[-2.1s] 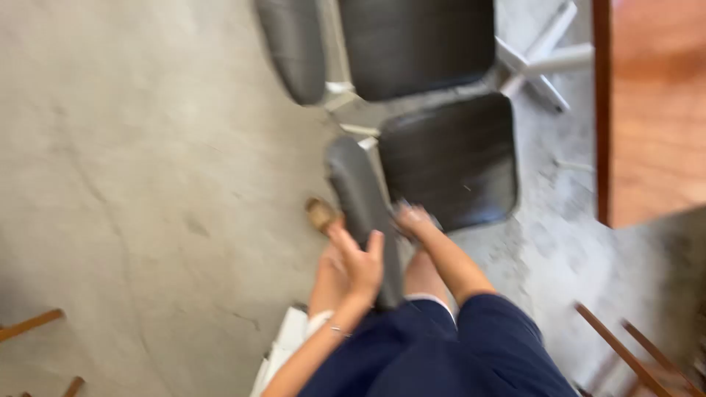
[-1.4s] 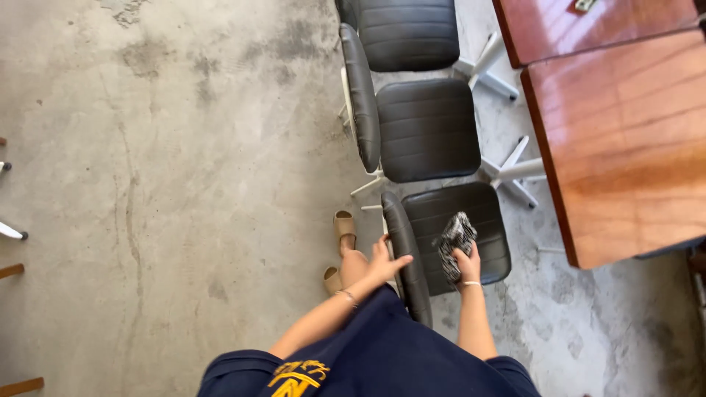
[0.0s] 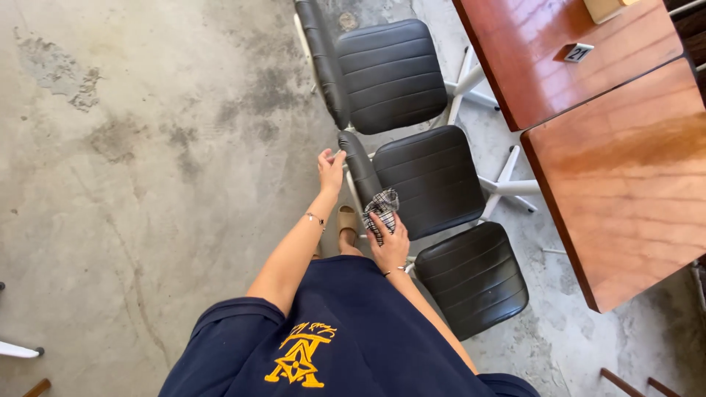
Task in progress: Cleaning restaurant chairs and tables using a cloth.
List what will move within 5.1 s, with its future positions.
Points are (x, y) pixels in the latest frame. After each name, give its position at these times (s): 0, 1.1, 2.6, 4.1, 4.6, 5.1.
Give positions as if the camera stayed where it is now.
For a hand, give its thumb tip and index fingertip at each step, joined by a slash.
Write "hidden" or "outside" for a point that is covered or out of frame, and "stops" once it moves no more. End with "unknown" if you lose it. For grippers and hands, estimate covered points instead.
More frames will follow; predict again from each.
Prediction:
black and white checkered cloth: (381, 212) (394, 202) (347, 127) (388, 203) (383, 197) (379, 171)
left hand: (344, 154)/(332, 149) (345, 145)/(342, 150) (338, 149)/(338, 146) (345, 132)/(330, 129) (353, 136)/(329, 126) (344, 134)/(329, 130)
right hand: (369, 229)/(373, 212) (396, 210)/(391, 209) (349, 123)/(345, 126) (384, 195)/(384, 197) (373, 174)/(373, 184) (381, 150)/(377, 155)

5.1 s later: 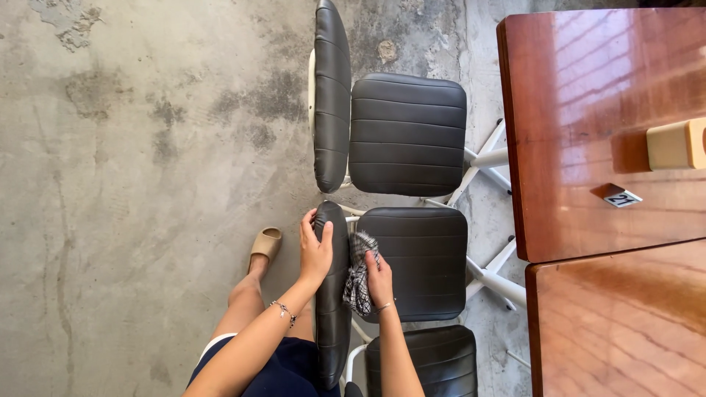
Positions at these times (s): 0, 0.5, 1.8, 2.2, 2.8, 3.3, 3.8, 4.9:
black and white checkered cloth: (359, 273) (346, 241) (425, 232) (370, 213) (421, 213) (452, 227) (390, 228) (376, 284)
left hand: (329, 224)/(314, 210) (326, 224)/(313, 210) (330, 221)/(316, 205) (328, 222)/(314, 206) (330, 216)/(316, 200) (330, 217)/(316, 202) (327, 219)/(314, 203) (346, 216)/(334, 200)
right hand: (369, 253)/(363, 249) (343, 236)/(348, 231) (417, 223)/(430, 219) (348, 221)/(352, 216) (420, 204)/(426, 200) (461, 215)/(469, 217) (382, 242)/(385, 228) (377, 299)/(371, 293)

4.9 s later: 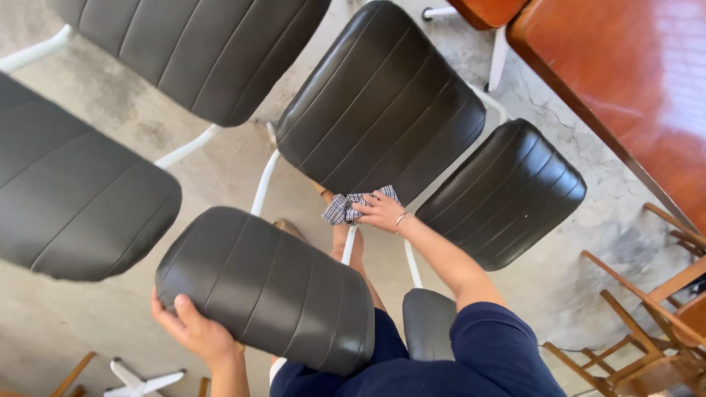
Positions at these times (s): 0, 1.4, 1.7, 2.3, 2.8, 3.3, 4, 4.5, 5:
black and white checkered cloth: (355, 206) (350, 163) (347, 214) outside outside outside outside outside outside
left hand: (178, 302)/(158, 286) (170, 308)/(143, 304) (190, 310)/(172, 294) outside outside outside outside outside outside
right hand: (369, 219)/(358, 220) (353, 153)/(340, 145) (359, 208)/(337, 193) outside outside outside outside outside outside

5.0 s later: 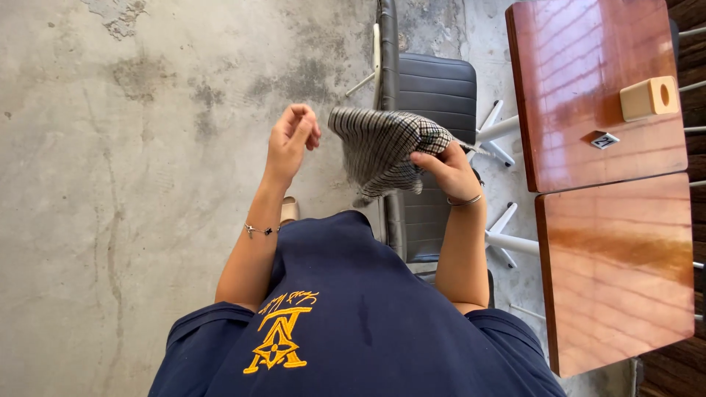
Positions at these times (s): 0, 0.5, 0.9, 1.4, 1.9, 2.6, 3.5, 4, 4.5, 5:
black and white checkered cloth: (386, 149) (389, 155) (384, 177) (361, 195) (332, 171) (347, 162) (393, 177) (402, 187) (323, 160) (317, 153)
left hand: (319, 126)/(322, 125) (383, 151)/(370, 128) (349, 137)/(351, 139) (364, 182)/(370, 175) (228, 140)/(240, 141) (254, 143)/(239, 135) (311, 183)/(294, 147) (295, 196)/(292, 190) (327, 156)/(330, 152) (327, 165)/(325, 154)
right hand: (417, 153)/(410, 139) (404, 177)/(398, 148) (400, 176)/(393, 162) (367, 206)/(361, 197) (412, 177)/(412, 165) (441, 165)/(444, 162) (468, 157)/(457, 149) (487, 163)/(486, 159) (343, 165)/(340, 155) (337, 179)/(340, 160)

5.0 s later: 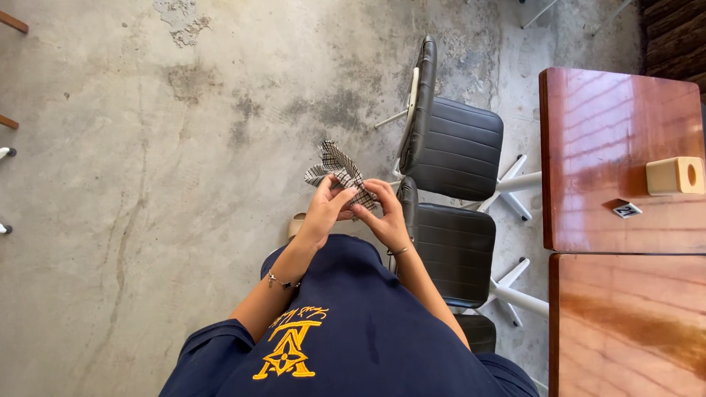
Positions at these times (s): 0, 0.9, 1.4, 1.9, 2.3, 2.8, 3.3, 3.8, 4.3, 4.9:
black and white checkered cloth: (342, 176) (375, 198) (397, 164) (393, 212) (394, 220) (395, 197) (334, 206) (348, 206) (357, 210) (358, 201)
left hand: (349, 189)/(349, 179) (371, 166)/(381, 156) (359, 138)/(368, 120) (320, 262)/(371, 152) (310, 219)/(319, 209) (324, 220)/(356, 233) (280, 182)/(331, 180) (339, 206)/(340, 196) (331, 190)/(330, 185) (333, 198)/(319, 173)
right hand: (357, 204)/(363, 187) (416, 193)/(417, 184) (461, 171)/(463, 163) (505, 189)/(506, 173) (500, 180)/(509, 177) (470, 114)/(449, 90) (382, 190)/(364, 189) (372, 210)/(368, 209) (369, 221)/(367, 224) (382, 214)/(379, 212)

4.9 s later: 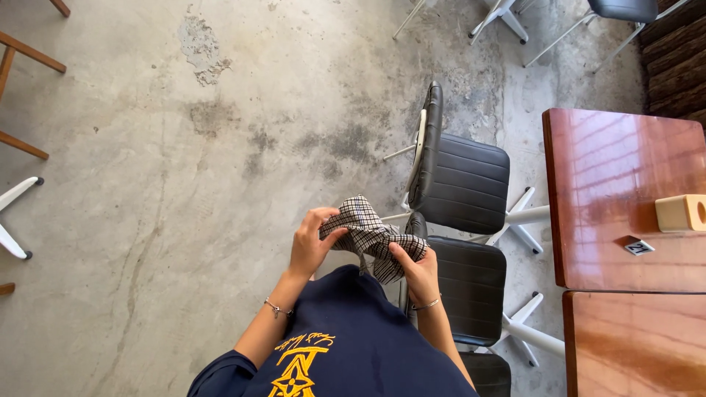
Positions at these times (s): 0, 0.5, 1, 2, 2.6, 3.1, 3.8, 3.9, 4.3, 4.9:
black and white checkered cloth: (370, 235) (373, 242) (384, 250) (377, 233) (381, 204) (372, 188) (375, 183) (363, 187) (353, 241) (372, 199)
left hand: (346, 232)/(333, 208) (356, 245)/(349, 231) (357, 240)/(355, 233) (332, 231)/(326, 222) (262, 172)/(257, 157) (257, 144)/(236, 131) (257, 200)/(251, 183) (262, 211)/(264, 191) (284, 210)/(277, 206) (292, 212)/(289, 199)
right hand: (392, 247)/(390, 245) (364, 263)/(369, 248) (381, 263)/(384, 251) (390, 241)/(389, 232) (473, 214)/(485, 203) (498, 183)/(493, 179) (523, 207)/(508, 203) (501, 223)/(490, 227) (434, 208)/(428, 210) (440, 189)/(437, 184)

